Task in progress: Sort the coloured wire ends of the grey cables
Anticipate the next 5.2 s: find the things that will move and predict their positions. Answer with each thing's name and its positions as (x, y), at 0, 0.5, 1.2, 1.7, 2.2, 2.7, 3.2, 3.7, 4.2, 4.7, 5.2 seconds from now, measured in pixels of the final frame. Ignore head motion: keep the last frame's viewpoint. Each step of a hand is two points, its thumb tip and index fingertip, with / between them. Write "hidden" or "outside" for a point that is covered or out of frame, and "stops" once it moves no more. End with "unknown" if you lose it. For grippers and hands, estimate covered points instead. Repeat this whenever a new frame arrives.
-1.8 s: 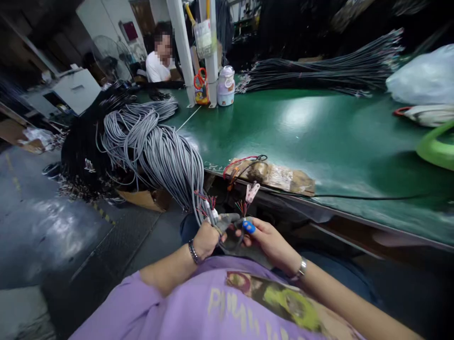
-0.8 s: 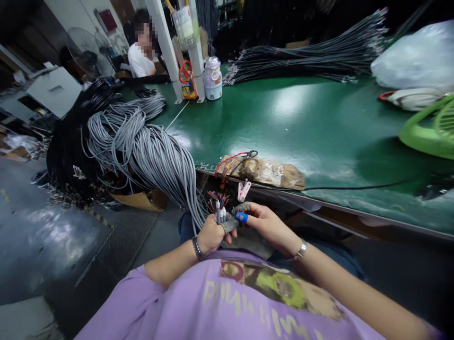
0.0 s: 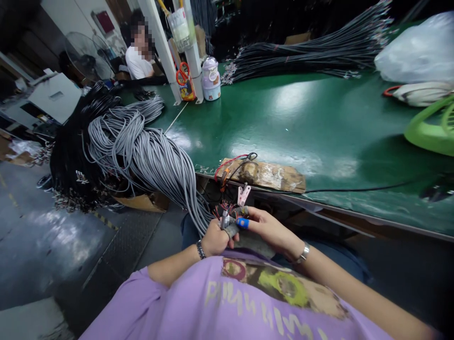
bunch of grey cables with coloured wire ends: (226, 221) (224, 221) (224, 221) (221, 216) (223, 209) (223, 216) (223, 209) (223, 211) (222, 214) (223, 214) (231, 223)
left hand: (244, 223)/(238, 239) (242, 221)/(239, 237) (242, 222)/(238, 238) (241, 220)/(238, 228) (244, 211)/(240, 221) (244, 218)/(239, 229) (243, 211)/(240, 221) (242, 212)/(241, 223) (241, 212)/(241, 220) (241, 213)/(240, 224) (253, 228)/(246, 240)
right hand: (238, 220)/(235, 218) (238, 218)/(241, 221) (238, 218)/(239, 222) (256, 190)/(247, 201) (246, 183)/(240, 195) (248, 183)/(237, 193) (248, 187)/(239, 200) (250, 184)/(238, 196) (247, 186)/(239, 195) (249, 186)/(239, 196) (237, 222)/(237, 224)

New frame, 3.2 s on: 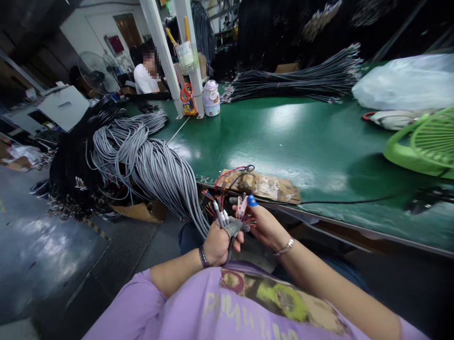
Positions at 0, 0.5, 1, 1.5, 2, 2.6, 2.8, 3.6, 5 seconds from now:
bunch of grey cables with coloured wire ends: (223, 218) (223, 220) (222, 223) (222, 223) (231, 232) (227, 229) (223, 227) (224, 216) (224, 220)
left hand: (242, 220)/(239, 231) (241, 222)/(240, 233) (240, 221)/(240, 230) (240, 222)/(239, 233) (251, 238)/(244, 250) (243, 229)/(242, 243) (239, 227)/(239, 237) (243, 219)/(242, 227) (242, 220)/(242, 227)
right hand: (247, 197)/(238, 210) (248, 195)/(237, 206) (245, 196)/(238, 205) (247, 196)/(238, 206) (236, 231)/(236, 234) (241, 230)/(246, 231) (241, 227)/(245, 230) (247, 194)/(239, 210) (246, 195)/(227, 205)

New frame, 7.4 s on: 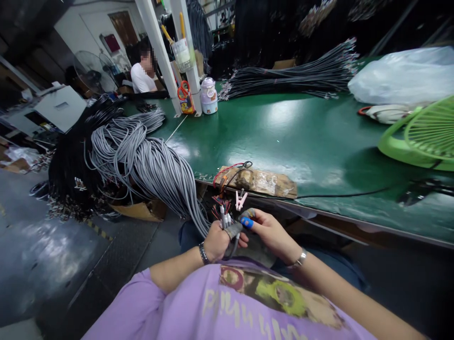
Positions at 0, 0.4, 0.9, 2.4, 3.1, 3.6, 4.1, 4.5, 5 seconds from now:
bunch of grey cables with coloured wire ends: (226, 220) (220, 224) (223, 224) (223, 218) (225, 213) (223, 217) (223, 216) (225, 211) (221, 217)
left hand: (244, 224)/(245, 236) (238, 224)/(242, 230) (241, 225)/(243, 237) (242, 222)/(245, 233) (243, 218)/(246, 228) (242, 220)/(247, 230) (242, 219)/(244, 228) (243, 216)/(245, 224) (240, 220)/(243, 231)
right hand: (240, 221)/(243, 224) (240, 211)/(245, 219) (232, 221)/(239, 225) (247, 196)/(241, 205) (243, 191)/(238, 201) (243, 192)/(238, 200) (244, 190)/(236, 201) (243, 190)/(238, 200) (248, 189)/(236, 199)

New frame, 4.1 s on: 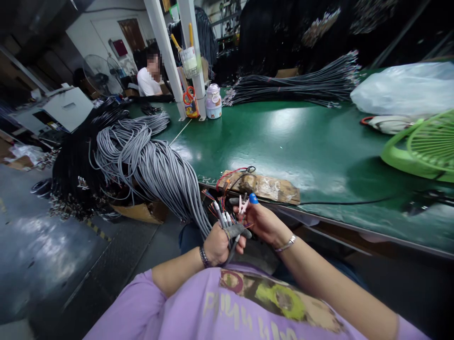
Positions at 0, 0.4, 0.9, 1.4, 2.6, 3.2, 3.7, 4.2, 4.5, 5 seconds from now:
left hand: (244, 224)/(246, 233) (246, 220)/(247, 229) (243, 224)/(245, 235) (243, 222)/(245, 231) (244, 223)/(248, 233) (243, 221)/(246, 230) (244, 222)/(247, 232) (243, 225)/(246, 233) (244, 228)/(245, 242) (241, 224)/(243, 237)

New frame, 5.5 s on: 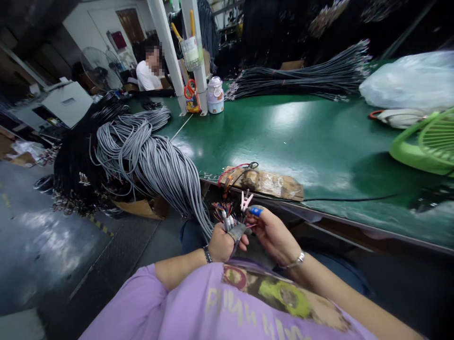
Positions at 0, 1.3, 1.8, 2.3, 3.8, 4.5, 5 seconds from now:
bunch of grey cables with coloured wire ends: (229, 224) (227, 224) (224, 214) (228, 215) (232, 226) (224, 221) (227, 214)
left hand: (246, 222)/(248, 234) (245, 227)/(246, 235) (242, 211)/(245, 221) (245, 214)/(246, 223) (252, 231)/(251, 241) (244, 220)/(245, 228) (247, 215)/(251, 222)

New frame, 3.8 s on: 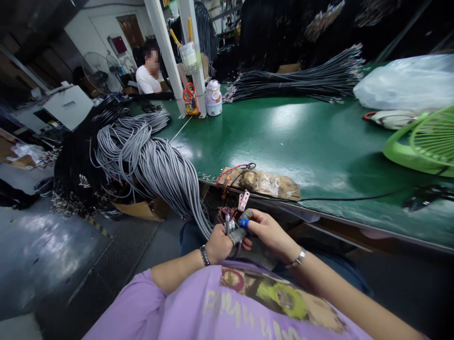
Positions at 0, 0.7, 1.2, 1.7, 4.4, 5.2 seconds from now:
bunch of grey cables with coloured wire ends: (230, 226) (223, 221) (225, 214) (225, 213) (221, 216) (220, 218)
left hand: (250, 231)/(249, 240) (242, 220)/(243, 228) (245, 215)/(249, 222) (245, 213)/(250, 221) (240, 213)/(244, 222) (238, 217)/(242, 226)

